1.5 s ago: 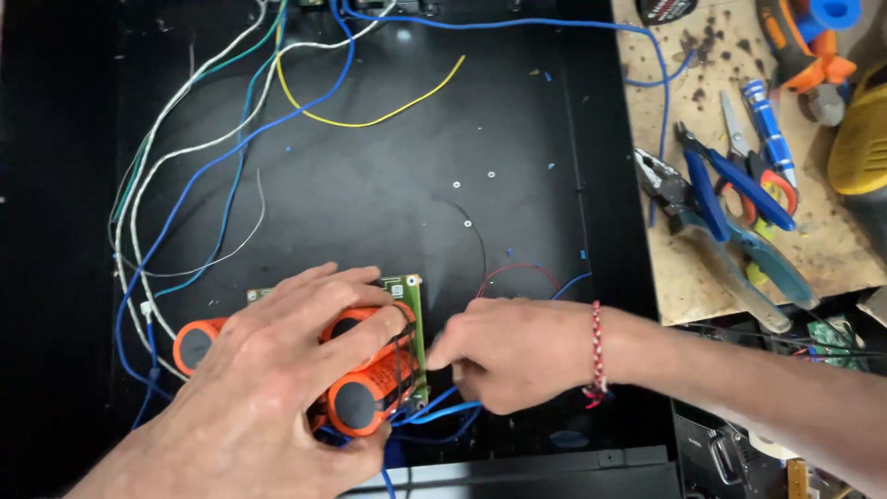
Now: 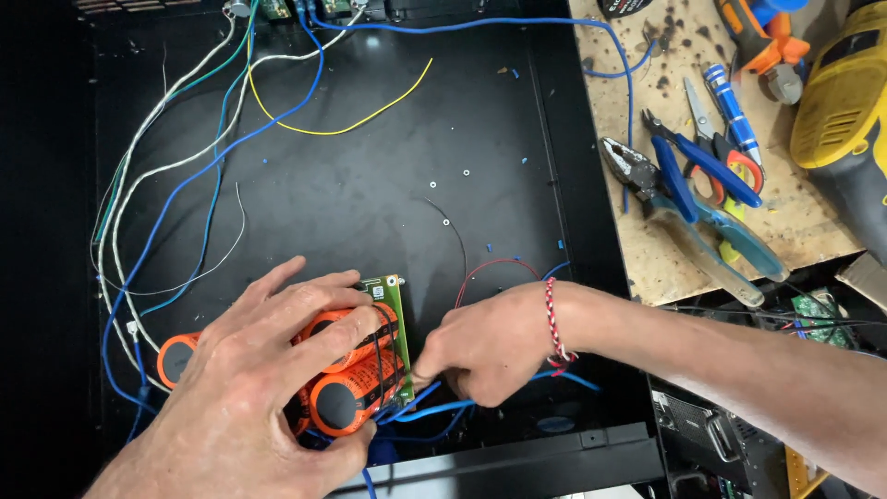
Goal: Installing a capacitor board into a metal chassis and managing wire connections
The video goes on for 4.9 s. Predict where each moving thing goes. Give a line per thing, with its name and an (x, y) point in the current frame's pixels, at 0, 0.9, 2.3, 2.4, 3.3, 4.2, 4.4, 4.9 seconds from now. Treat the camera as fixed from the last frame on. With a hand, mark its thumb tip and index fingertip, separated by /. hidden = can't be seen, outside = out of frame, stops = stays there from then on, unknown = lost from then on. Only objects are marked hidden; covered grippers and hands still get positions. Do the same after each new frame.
green circuit board with orange capacitors: (322, 358) (317, 360) (321, 360) (321, 359) (319, 353) (279, 354) (278, 353) (267, 377)
thick bright blue wire: (464, 403) (464, 403) (464, 403) (464, 403) (478, 370) (373, 366) (372, 367) (361, 433)
left hand: (357, 411)/(379, 324) (357, 415)/(380, 325) (353, 411)/(379, 329) (356, 413)/(379, 327) (389, 394)/(407, 316) (351, 393)/(348, 310) (354, 399)/(351, 311) (340, 416)/(345, 330)
right hand: (472, 377)/(437, 404) (472, 379)/(460, 389) (477, 384)/(476, 390) (477, 379)/(447, 394) (509, 330)/(431, 291) (529, 321)/(502, 297) (515, 328)/(495, 304) (507, 346)/(478, 318)

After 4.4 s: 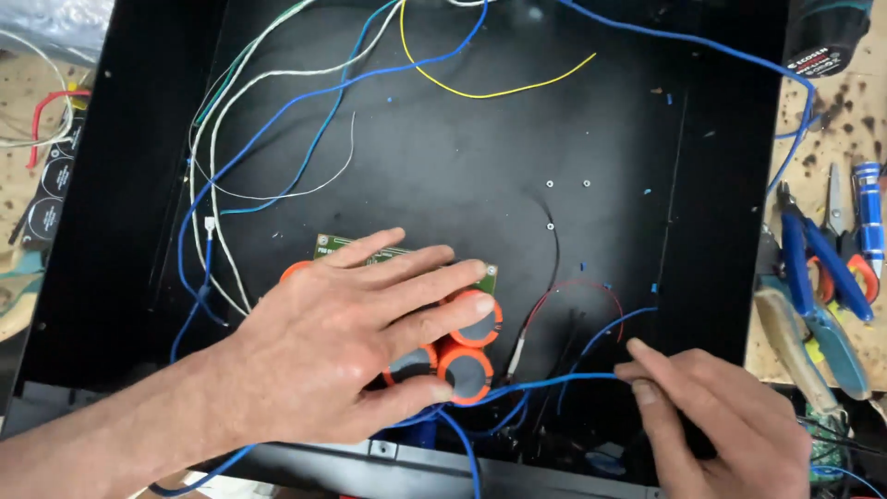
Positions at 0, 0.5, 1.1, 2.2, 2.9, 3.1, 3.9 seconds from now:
green circuit board with orange capacitors: (398, 319) (379, 339) (374, 327) (377, 327) (377, 333) (385, 340) (449, 339)
thick bright blue wire: (538, 383) (522, 403) (507, 395) (511, 401) (507, 394) (521, 397) (579, 391)
left hand: (461, 391)/(488, 302) (444, 404)/(478, 320) (450, 395)/(464, 346) (454, 385)/(451, 354) (455, 397)/(460, 359) (463, 420)/(494, 345) (489, 394)/(539, 339)
right hand: (636, 373)/(626, 342) (621, 388)/(604, 350) (519, 431)/(479, 436) (514, 420)/(469, 430) (528, 424)/(467, 400) (548, 421)/(508, 369) (674, 422)/(676, 397)

